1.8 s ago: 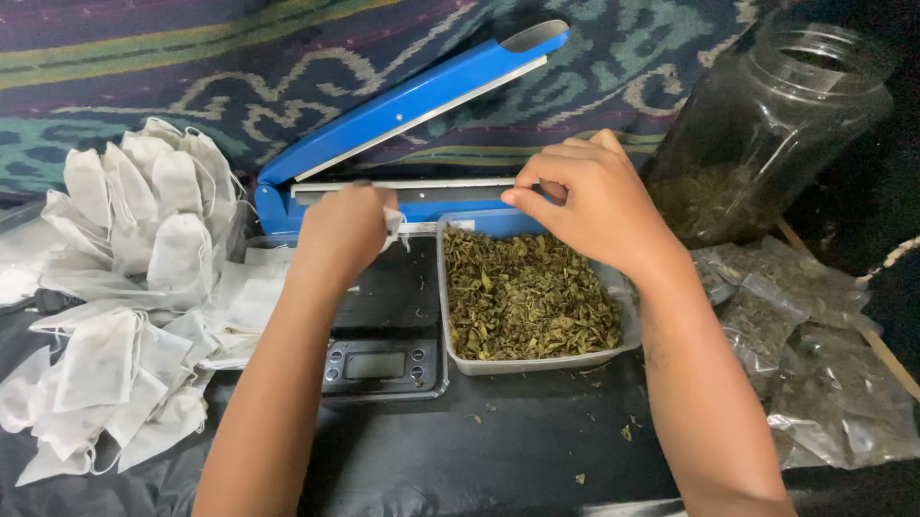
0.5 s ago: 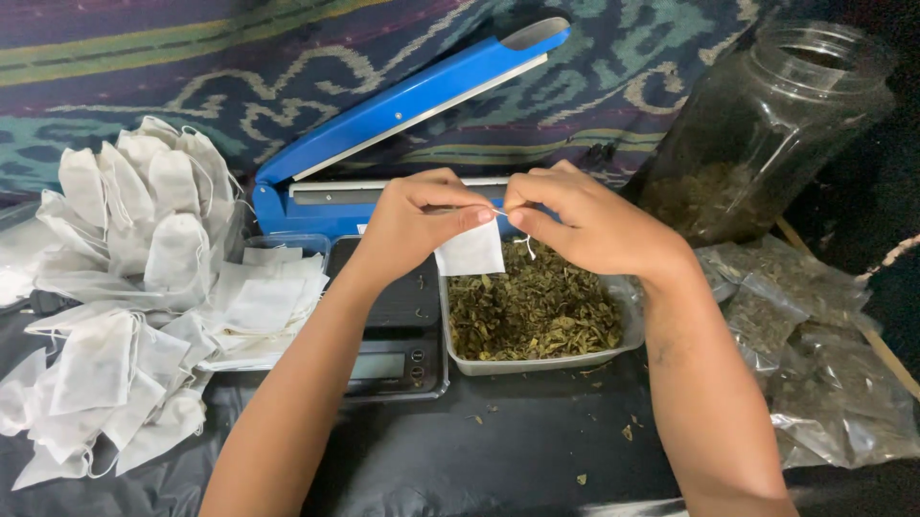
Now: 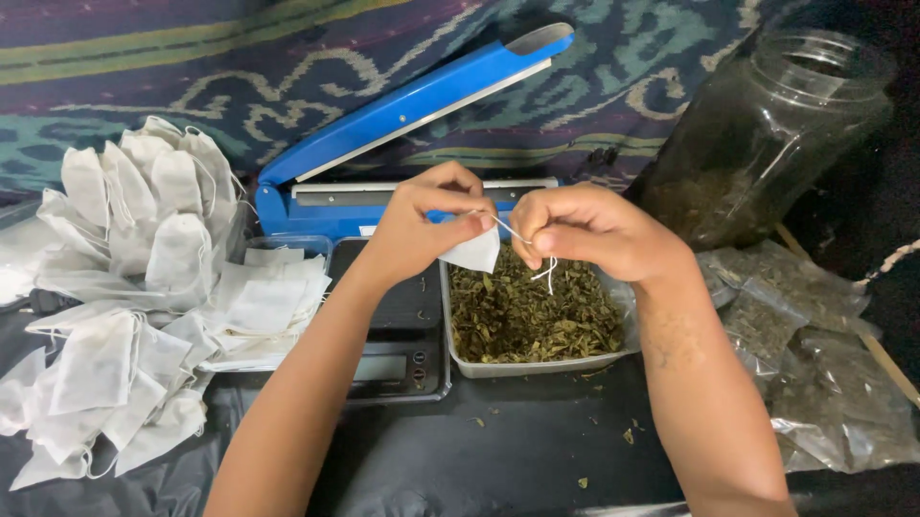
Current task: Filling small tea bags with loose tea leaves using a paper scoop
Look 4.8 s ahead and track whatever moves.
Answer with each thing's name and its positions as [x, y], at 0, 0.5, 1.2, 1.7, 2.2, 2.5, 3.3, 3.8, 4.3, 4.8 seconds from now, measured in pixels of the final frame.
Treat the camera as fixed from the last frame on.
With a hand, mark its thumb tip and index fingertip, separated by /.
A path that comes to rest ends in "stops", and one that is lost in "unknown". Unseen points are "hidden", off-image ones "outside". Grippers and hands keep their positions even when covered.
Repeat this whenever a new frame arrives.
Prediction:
white drawstring tea bag: [474, 248] [319, 110] [134, 160] [125, 137] stops
white drawstring tea bag: [266, 302] [266, 302] [266, 302] [266, 302] [266, 302] [266, 302] [271, 288] [394, 148] [503, 180] [501, 235]
left hand: [494, 224]/[496, 216] [282, 102]/[302, 71] [125, 159]/[136, 148] [131, 186]/[108, 135] [122, 170]/[109, 141] [272, 267]/[282, 261] [261, 256]/[266, 255] [376, 167]/[352, 89] [492, 191]/[473, 121] [498, 193]/[494, 174]
right hand: [533, 242]/[542, 261] [532, 201]/[515, 175] [521, 222]/[510, 111] [515, 226]/[513, 111] [519, 224]/[509, 120] [519, 234]/[502, 130] [519, 241]/[491, 164] [500, 234]/[481, 203] [531, 154]/[545, 150] [513, 184]/[512, 185]

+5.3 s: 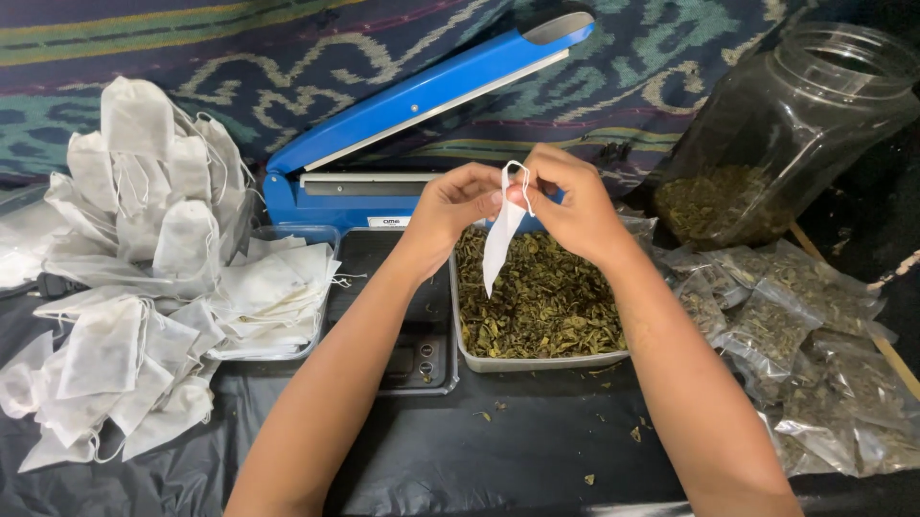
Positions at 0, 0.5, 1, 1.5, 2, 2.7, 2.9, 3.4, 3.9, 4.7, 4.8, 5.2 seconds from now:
white drawstring tea bag: [502, 237] [491, 236] [473, 239] [465, 234] [494, 235] [499, 236] [500, 237] [509, 272] [506, 265] [511, 197] [512, 195] [514, 185]
left hand: [504, 196]/[510, 181] [492, 197]/[494, 194] [484, 195]/[487, 200] [488, 197]/[473, 203] [490, 210]/[501, 191] [488, 214]/[507, 204] [487, 214]/[509, 206] [487, 248]/[524, 178] [484, 232]/[517, 187] [565, 354]/[584, 331] [556, 344]/[580, 327] [541, 278]/[553, 255]
right hand: [505, 188]/[521, 204] [506, 191]/[513, 209] [505, 196]/[513, 208] [504, 196]/[509, 202] [528, 218]/[512, 217] [525, 212]/[515, 231] [527, 210]/[524, 231] [535, 220]/[519, 235] [531, 251]/[511, 255] [528, 202]/[537, 209] [524, 204]/[539, 208] [526, 190]/[541, 199]

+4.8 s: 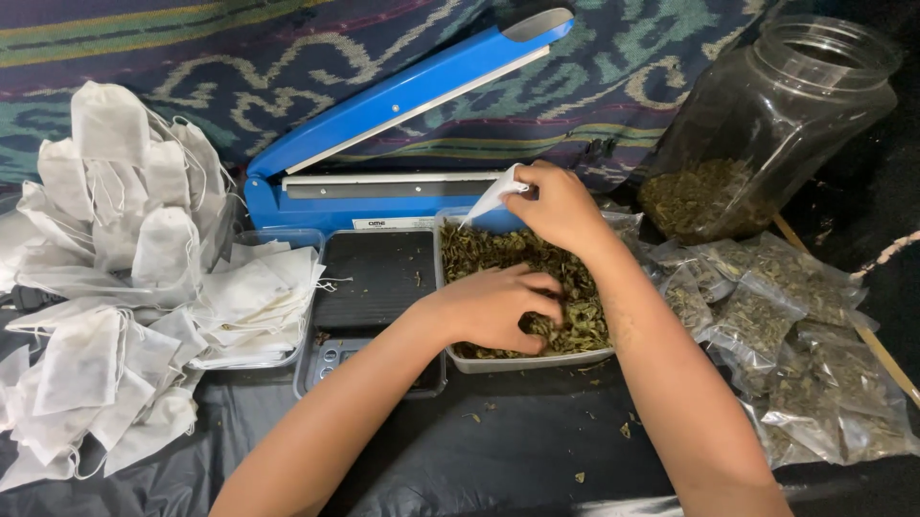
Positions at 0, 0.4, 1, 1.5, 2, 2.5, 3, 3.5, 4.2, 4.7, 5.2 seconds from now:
white drawstring tea bag: [494, 194] [496, 183] [498, 183] [503, 178] [496, 209] [479, 207] [464, 195] [469, 204] [473, 208] [483, 219] [463, 201]
left hand: [542, 342]/[566, 324] [526, 276]/[538, 252] [531, 338]/[559, 320] [502, 260]/[507, 249] [516, 226]/[469, 142] [498, 224]/[486, 150] [485, 212]/[461, 167] [481, 216]/[462, 181] [477, 225]/[465, 182] [484, 235]/[479, 198] [476, 217]/[455, 184]
right hand: [507, 202]/[523, 206] [509, 188]/[524, 197] [509, 190]/[525, 192] [517, 185]/[522, 179] [510, 214]/[497, 202] [495, 222]/[496, 210] [508, 229]/[504, 233] [496, 296]/[498, 275] [515, 228]/[512, 219] [511, 220]/[500, 218] [513, 253]/[519, 245]

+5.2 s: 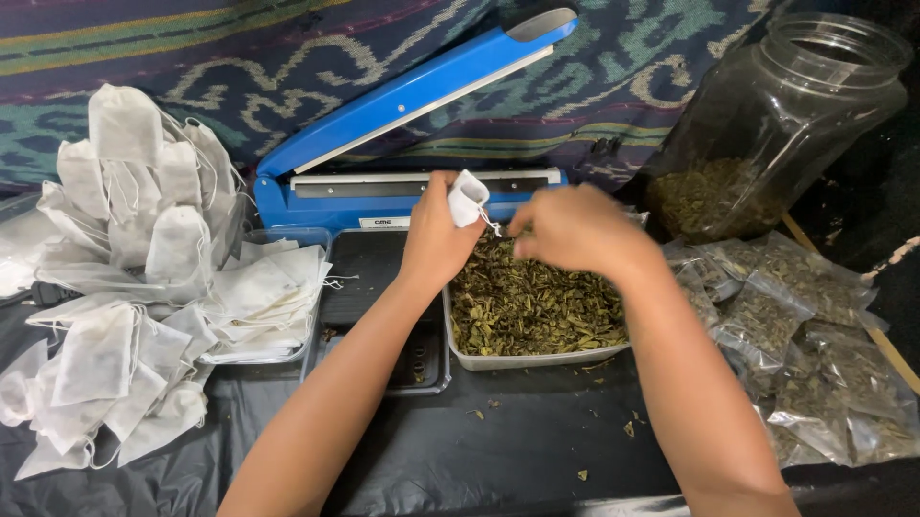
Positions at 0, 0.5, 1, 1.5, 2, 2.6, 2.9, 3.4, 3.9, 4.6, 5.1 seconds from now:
white drawstring tea bag: [467, 200] [464, 200] [482, 211] [485, 218] [455, 192] [468, 200] [473, 204] [485, 213] [492, 219] [491, 223] [488, 215]
pinch of dried tea leaves: hidden hidden hidden hidden hidden [484, 281] [507, 211] [514, 193] [520, 195] [509, 217] hidden
left hand: [480, 215]/[459, 182] [473, 216]/[457, 181] [486, 233]/[480, 191] [493, 237]/[488, 199] [471, 207]/[458, 177] [475, 220]/[466, 180] [479, 228]/[475, 186] [480, 239]/[487, 193] [486, 236]/[494, 194] [491, 241]/[497, 195] [490, 234]/[492, 188]
right hand: [517, 250]/[523, 243] [497, 294]/[505, 280] [530, 208]/[527, 191] [496, 208]/[485, 202] [483, 302]/[488, 267] [483, 297]/[481, 288] [514, 218]/[507, 207] [519, 199]/[510, 189] [522, 205]/[512, 195] [520, 217]/[509, 219] [523, 226]/[522, 234]

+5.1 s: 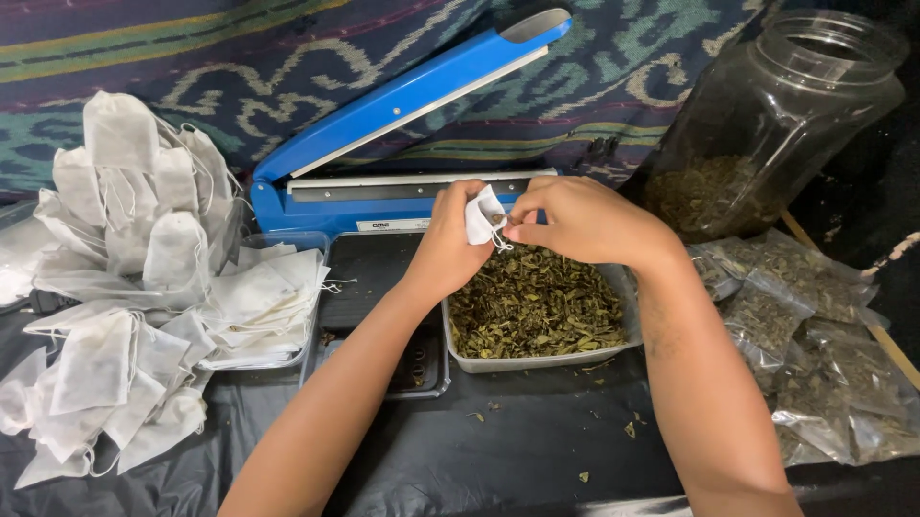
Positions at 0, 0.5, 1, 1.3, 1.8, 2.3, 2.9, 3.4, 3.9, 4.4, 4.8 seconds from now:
white drawstring tea bag: [484, 217] [485, 218] [501, 238] [495, 239] [486, 218] [491, 221] [466, 202] [474, 209] [494, 232] [504, 249] [494, 237]
left hand: [486, 236]/[488, 190] [490, 242]/[490, 195] [522, 264]/[492, 157] [528, 272]/[493, 161] [521, 245]/[508, 203] [517, 244]/[507, 217] [499, 216]/[480, 199] [505, 225]/[486, 201] [520, 262]/[507, 221] [522, 282]/[512, 237] [522, 268]/[510, 225]
right hand: [519, 228]/[518, 236] [518, 208]/[500, 200] [514, 232]/[514, 233] [509, 234]/[513, 240] [504, 225]/[508, 225] [505, 195]/[519, 214] [508, 313]/[509, 286] [535, 247]/[528, 233] [554, 243]/[538, 228] [549, 249]/[545, 236] [521, 242]/[518, 230]

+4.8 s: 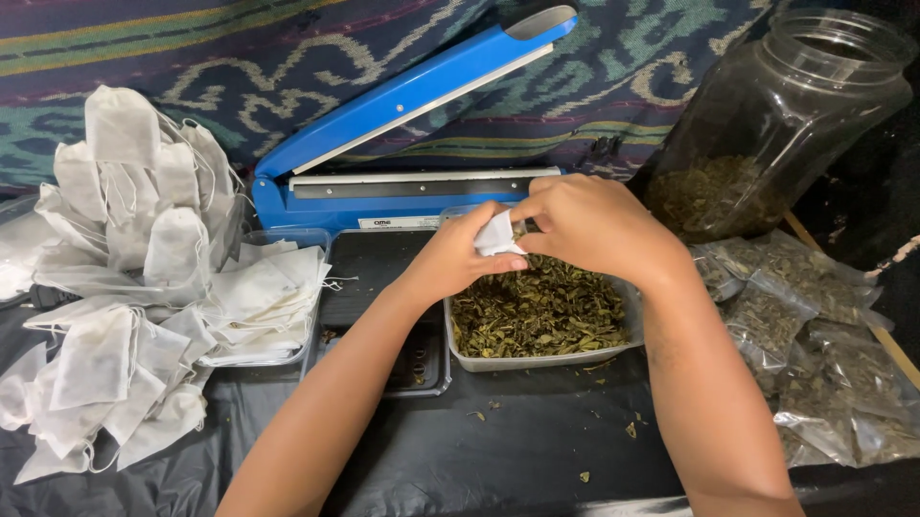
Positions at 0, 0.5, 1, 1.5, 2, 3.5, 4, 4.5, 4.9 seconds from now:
white drawstring tea bag: [497, 236] [488, 215] [497, 216] [498, 219] [496, 234] [456, 194] stops
left hand: [525, 267]/[514, 224] [515, 236]/[507, 210] [516, 259]/[525, 234] [516, 257]/[523, 232] [507, 268]/[518, 241] [481, 210]/[473, 198] [490, 208]/[476, 208] [482, 195]/[464, 192] [490, 202]/[464, 171]
right hand: [525, 241]/[522, 229] [531, 223]/[514, 218] [510, 213]/[525, 206] [506, 218]/[497, 206] [505, 238]/[502, 232] [496, 286]/[492, 272] [494, 332]/[494, 318] [513, 281]/[547, 279] [494, 315]/[522, 292]

